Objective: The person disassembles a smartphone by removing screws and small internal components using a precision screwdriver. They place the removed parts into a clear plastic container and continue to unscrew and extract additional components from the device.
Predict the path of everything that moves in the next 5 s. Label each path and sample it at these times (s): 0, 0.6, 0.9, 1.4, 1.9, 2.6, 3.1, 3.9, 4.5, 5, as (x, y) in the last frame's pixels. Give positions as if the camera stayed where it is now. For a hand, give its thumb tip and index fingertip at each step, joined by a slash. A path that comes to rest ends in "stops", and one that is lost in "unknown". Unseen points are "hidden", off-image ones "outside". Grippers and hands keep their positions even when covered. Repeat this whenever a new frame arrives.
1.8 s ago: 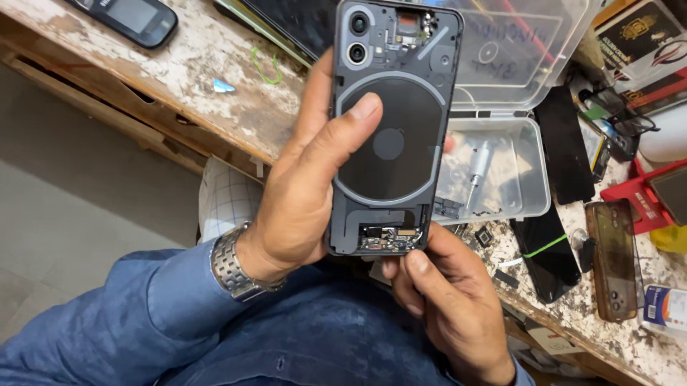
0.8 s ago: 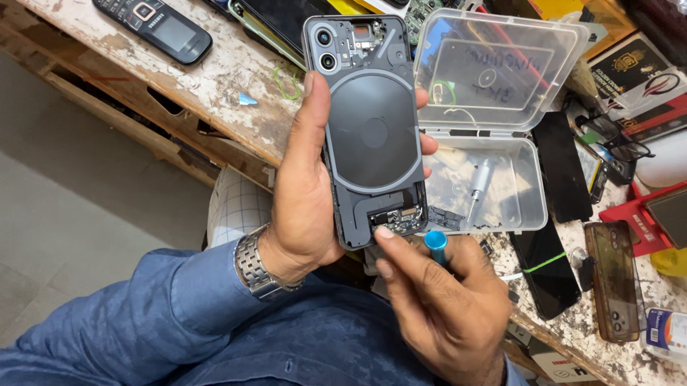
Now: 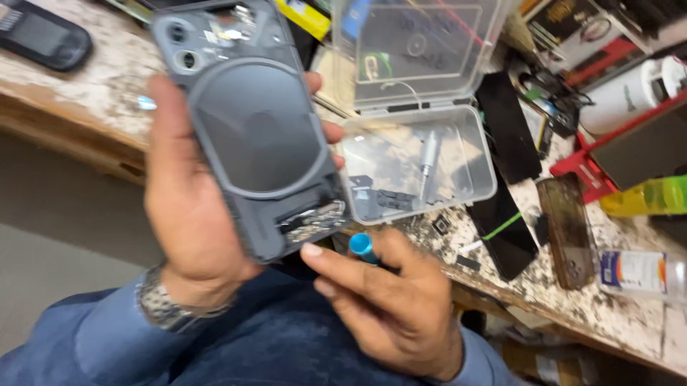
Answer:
opened dark smartphone: (253, 131) (227, 141) (218, 134) (221, 135) (216, 139) (249, 149) (169, 79) (314, 130) (341, 133) (341, 133)
blue precision screwdriver: (367, 252) (381, 171) (367, 166) (391, 172) (418, 154) (535, 132) (571, 101) (487, 208) (432, 211) (431, 212)
small black phone component: hidden hidden hidden hidden (381, 187) (508, 163) (540, 105) (434, 217) (371, 225) (367, 225)
left hand: (143, 90)/(280, 80) (120, 103)/(253, 95) (111, 96)/(249, 84) (113, 101)/(245, 82) (115, 100)/(237, 82) (159, 94)/(284, 90) outside/(219, 28) (226, 84)/(340, 81) (261, 105)/(375, 92) (264, 105)/(373, 89)
right hand: (328, 286)/(325, 252) (373, 232)/(364, 199) (369, 230)/(360, 195) (376, 213)/(383, 197) (393, 184)/(387, 176) (525, 166)/(509, 139) (537, 124)/(561, 85) (449, 221)/(466, 201) (386, 232)/(394, 215) (383, 231)/(390, 216)

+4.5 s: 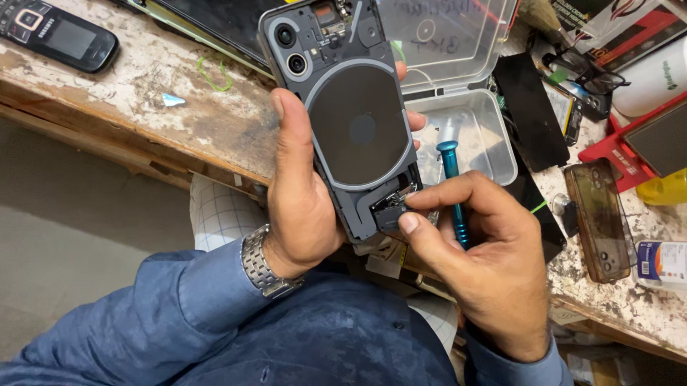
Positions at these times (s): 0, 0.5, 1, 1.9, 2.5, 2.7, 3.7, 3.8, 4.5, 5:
opened dark smartphone: (354, 120) (354, 121) (353, 121) (343, 117) (345, 117) (348, 119) (341, 311) (341, 293) (369, 268) (366, 276)
blue precision screwdriver: (455, 198) (454, 199) (437, 203) (453, 203) (465, 221) (458, 218) (456, 250) (450, 230) (461, 221) (452, 231)
small black phone component: (391, 214) (387, 215) (385, 208) (375, 213) hidden hidden (415, 289) (412, 269) (413, 217) (403, 226)
left hand: (272, 96)/(388, 77) (276, 96)/(386, 74) (273, 95)/(382, 74) (253, 93)/(370, 71) (251, 113)/(365, 66) (246, 122)/(361, 61) (305, 264)/(335, 262) (323, 273)/(349, 257) (369, 256)/(370, 226) (379, 233)/(390, 200)
right hand: (407, 221)/(415, 204) (404, 220)/(411, 205) (386, 221)/(392, 206) (380, 230)/(392, 206) (394, 238)/(455, 202) (415, 236)/(480, 173) (436, 292)/(427, 282) (425, 267)/(414, 258) (411, 236)/(425, 203) (403, 246)/(426, 219)

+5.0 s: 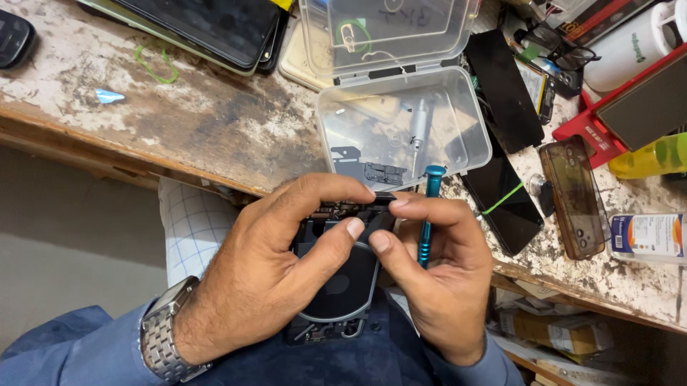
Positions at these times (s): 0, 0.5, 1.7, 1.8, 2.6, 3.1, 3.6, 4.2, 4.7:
blue precision screwdriver: (428, 220) (433, 209) (432, 198) (439, 204) (438, 200) (425, 204) (414, 202) (424, 203) (420, 196)
small black phone component: (378, 218) (382, 223) (383, 225) (387, 229) (386, 233) (389, 240) (386, 240) (390, 242) (390, 233)
left hand: (352, 229)/(362, 192) (355, 231)/(355, 186) (367, 239)/(351, 202) (369, 241)/(351, 201) (375, 249)/(361, 217) (375, 240)/(359, 227) (375, 240)/(354, 232) (372, 249)/(374, 228) (366, 237)/(371, 207)
right hand: (378, 237)/(401, 208) (409, 237)/(411, 235) (415, 230)/(417, 226) (419, 229)/(428, 206) (400, 241)/(414, 203) (401, 246)/(402, 220) (397, 247)/(403, 221) (405, 248)/(403, 218) (415, 229)/(401, 207)

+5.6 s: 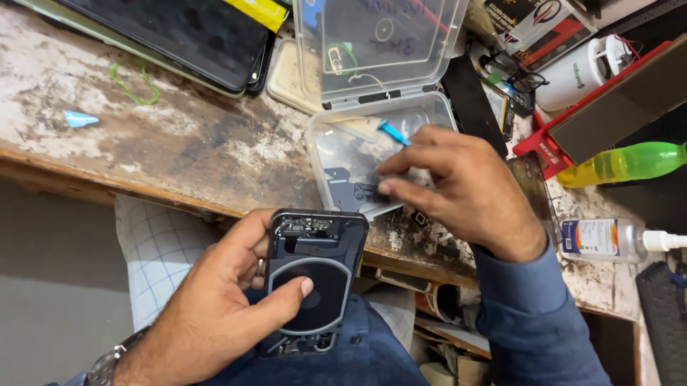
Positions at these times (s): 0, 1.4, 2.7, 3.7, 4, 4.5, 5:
opened dark smartphone: (311, 287) (304, 296) (318, 299) stops
blue precision screwdriver: (403, 138) (406, 148) (416, 204) (426, 158) (406, 134) (414, 221) (431, 195)
black plastic cover plate: (371, 193) (385, 166) (334, 261) (329, 264) (328, 262) (336, 266) (389, 231)
left hand: (305, 289)/(313, 225) (302, 275)/(310, 216) (312, 251)/(307, 255) (310, 252)/(306, 261) (307, 251)/(304, 258) (315, 260)/(310, 266) (310, 275)/(313, 177)
right hand: (381, 193)/(384, 176) (391, 171)/(399, 165) (379, 223)/(373, 205) (387, 175)/(392, 171) (379, 170)/(381, 153) (377, 260)/(380, 232) (413, 228)/(405, 199)

